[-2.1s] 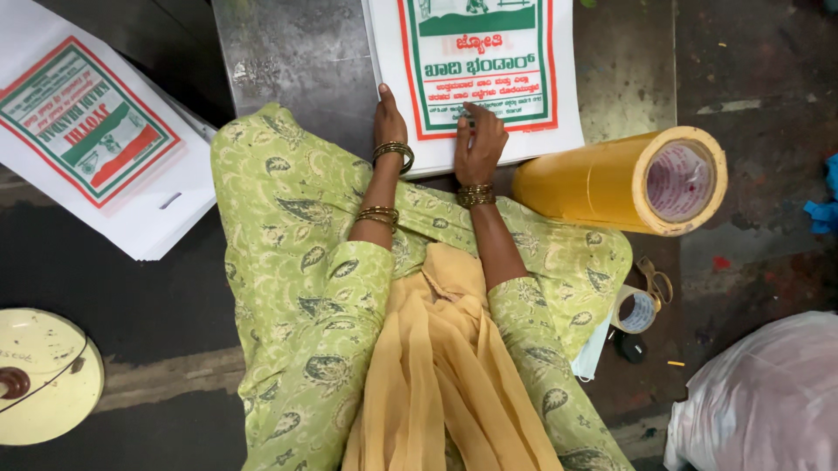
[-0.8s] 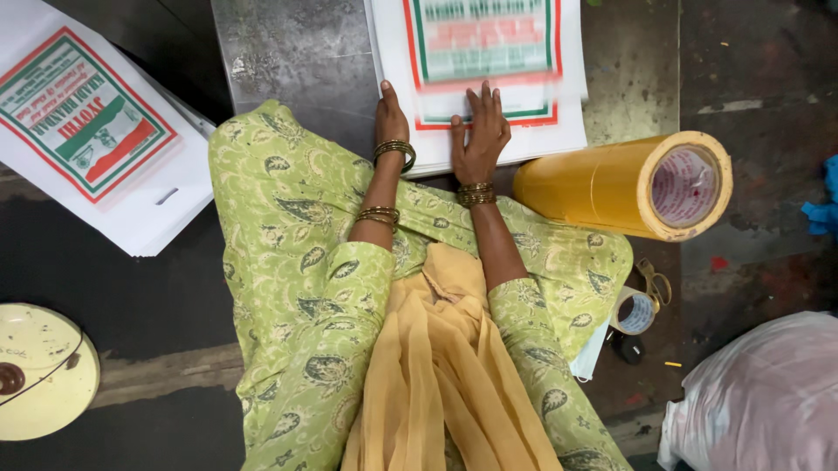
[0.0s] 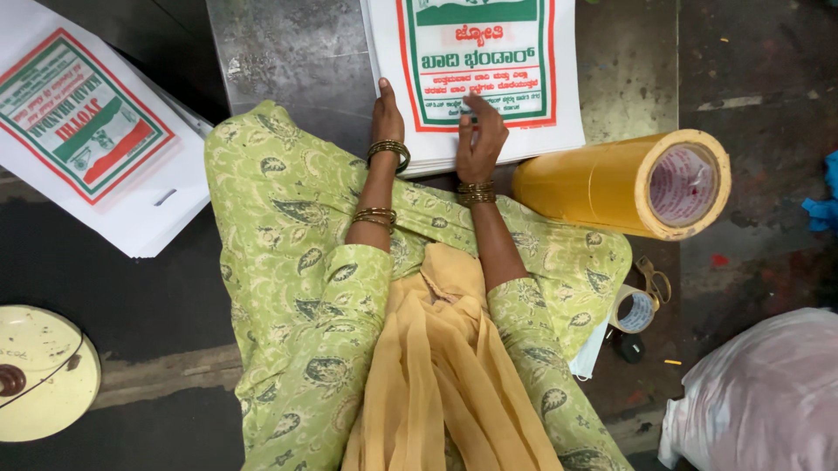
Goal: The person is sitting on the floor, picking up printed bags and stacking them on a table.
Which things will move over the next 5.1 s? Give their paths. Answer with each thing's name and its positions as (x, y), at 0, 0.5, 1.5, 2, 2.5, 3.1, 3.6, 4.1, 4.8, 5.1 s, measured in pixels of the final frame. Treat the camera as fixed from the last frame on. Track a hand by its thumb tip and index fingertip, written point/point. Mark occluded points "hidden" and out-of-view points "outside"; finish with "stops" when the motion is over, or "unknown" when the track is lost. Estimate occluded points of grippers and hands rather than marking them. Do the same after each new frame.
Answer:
stack of printed white bags: (474, 42) (474, 42) (474, 42) (474, 42) (474, 42) (474, 42) (474, 42) (474, 42) (498, 61) (607, 14)
left hand: (382, 79)/(392, 98) (384, 78)/(391, 92) (399, 68)/(415, 90) (390, 76)/(396, 89) (389, 73)/(390, 80) (385, 73)/(385, 80) (376, 73)/(379, 73) (385, 71)/(389, 81) (451, 56)/(413, 32) (392, 46)/(352, 7)
right hand: (465, 114)/(466, 99) (447, 120)/(461, 97) (445, 124)/(462, 99) (460, 120)/(466, 100) (448, 124)/(463, 98) (451, 122)/(462, 107) (444, 124)/(465, 95) (451, 122)/(468, 100) (461, 153)/(483, 141) (449, 134)/(479, 103)

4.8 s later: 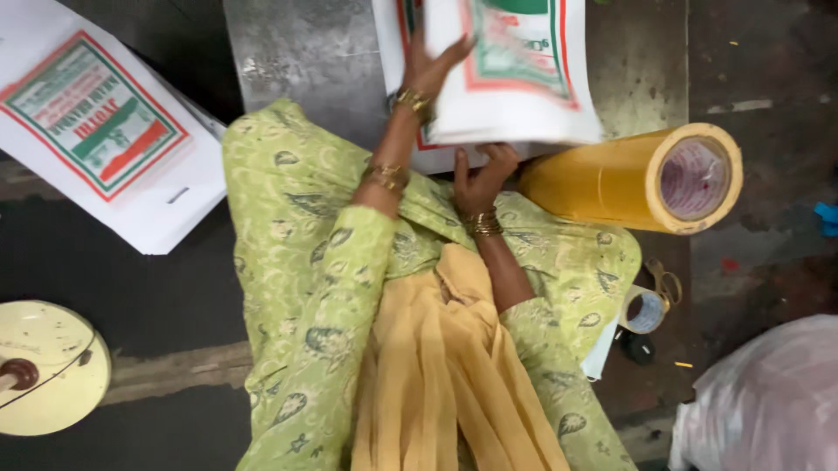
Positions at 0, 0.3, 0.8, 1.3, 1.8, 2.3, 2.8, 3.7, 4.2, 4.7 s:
stack of printed white bags: (511, 59) (619, 12) (17, 235) (87, 358) (87, 339) (75, 293) (81, 171) (56, 197) (56, 197) hidden
printed white bag: hidden (506, 91) (497, 155) hidden hidden hidden hidden hidden hidden hidden
printed white bag: hidden hidden (498, 2) (504, 52) (518, 134) hidden hidden hidden hidden hidden
printed white bag: hidden hidden hidden hidden outside (470, 41) (475, 155) hidden hidden hidden
printed white bag: hidden hidden hidden hidden hidden hidden (452, 2) (472, 106) hidden hidden
left hand: (465, 52)/(428, 27) (408, 35)/outside (35, 248)/(28, 222) outside (26, 395)/(38, 377) outside outside (371, 85)/(347, 70) (427, 78)/(400, 73) (422, 79)/(409, 94)
right hand: (468, 148)/(491, 138) (458, 129)/(490, 101) (451, 97)/(471, 63) (463, 131)/(481, 101) (449, 89)/(470, 55) (446, 139)/(466, 107) (447, 73)/(483, 40) (431, 111)/(457, 74) (461, 155)/(476, 124) (465, 80)/(491, 46)

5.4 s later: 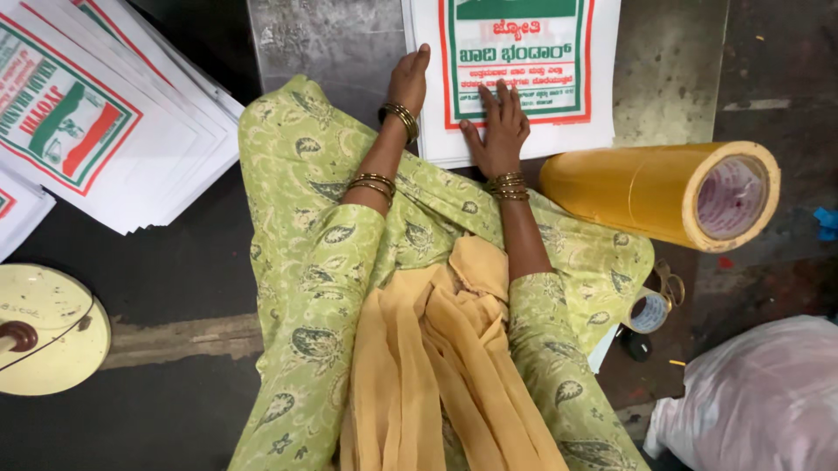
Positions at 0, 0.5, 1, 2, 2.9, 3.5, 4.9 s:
left hand: (425, 46)/(425, 54) (422, 54)/(422, 67) (427, 53)/(427, 73) (430, 54)/(424, 69) (424, 56)/(419, 84) (428, 61)/(422, 70) (428, 59)/(411, 62)
right hand: (462, 122)/(484, 88) (471, 62)/(497, 22) (464, 133)/(485, 100) (464, 130)/(485, 96) (463, 136)/(485, 99) (468, 86)/(492, 49) (452, 111)/(473, 73)

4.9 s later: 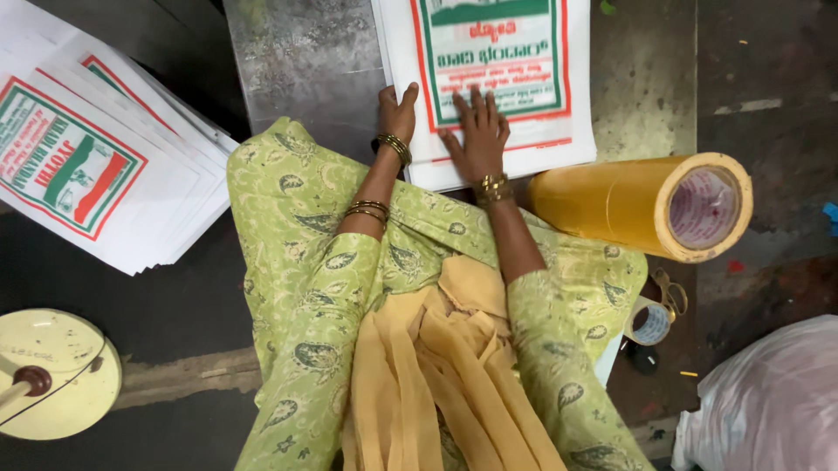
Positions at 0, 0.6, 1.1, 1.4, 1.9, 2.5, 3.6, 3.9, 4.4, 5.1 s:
left hand: (414, 84)/(400, 87) (414, 82)/(408, 91) (417, 72)/(402, 82) (418, 73)/(410, 79) (416, 75)/(406, 85) (407, 72)/(412, 87) (410, 76)/(410, 81) (412, 75)/(410, 87) (408, 72)/(405, 82) (412, 78)/(415, 96)
right hand: (440, 131)/(458, 94) (447, 137)/(464, 107) (445, 138)/(462, 101) (446, 148)/(462, 115) (449, 104)/(470, 62) (447, 146)/(467, 113) (456, 156)/(472, 129) (457, 115)/(479, 81) (445, 160)/(462, 123) (447, 119)/(464, 83)

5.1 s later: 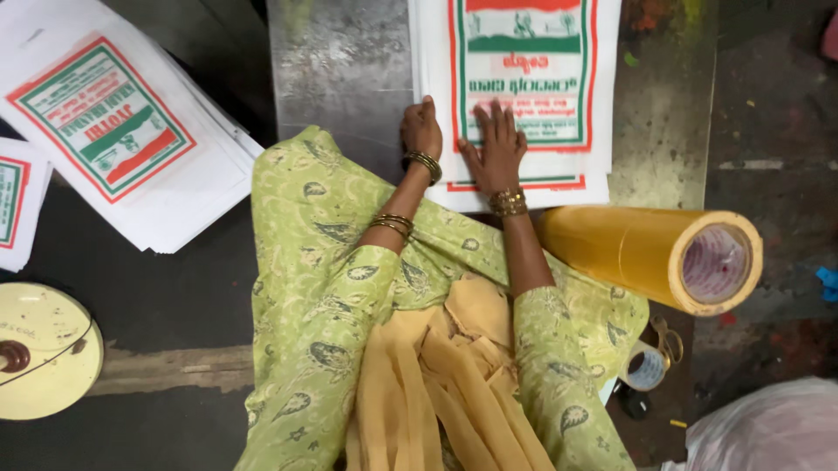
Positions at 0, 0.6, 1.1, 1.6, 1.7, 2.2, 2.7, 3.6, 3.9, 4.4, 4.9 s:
left hand: (428, 96)/(429, 114) (432, 88)/(426, 90) (432, 87)/(423, 88) (426, 89)/(430, 96) (426, 90)/(430, 99) (429, 89)/(433, 105) (419, 100)/(421, 113) (420, 110)/(416, 113) (419, 110)/(415, 113) (425, 108)/(413, 110) (451, 130)/(420, 118)
right hand: (460, 142)/(480, 108) (455, 159)/(473, 130) (463, 149)/(483, 114) (460, 165)/(481, 138) (461, 163)/(483, 135) (470, 151)/(493, 120) (466, 161)/(491, 135) (466, 160)/(488, 142) (471, 153)/(496, 131) stops

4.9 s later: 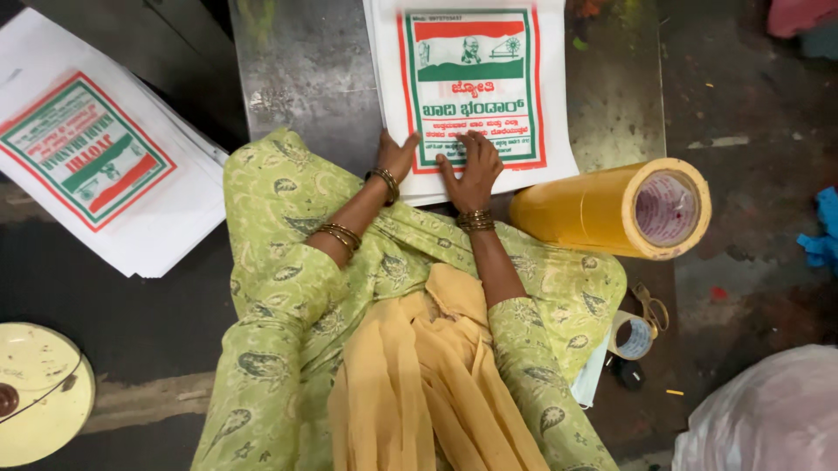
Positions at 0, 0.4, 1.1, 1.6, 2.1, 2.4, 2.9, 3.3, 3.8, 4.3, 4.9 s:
left hand: (419, 135)/(390, 128) (414, 120)/(385, 121) (413, 117)/(384, 122) (413, 113)/(382, 115) stops

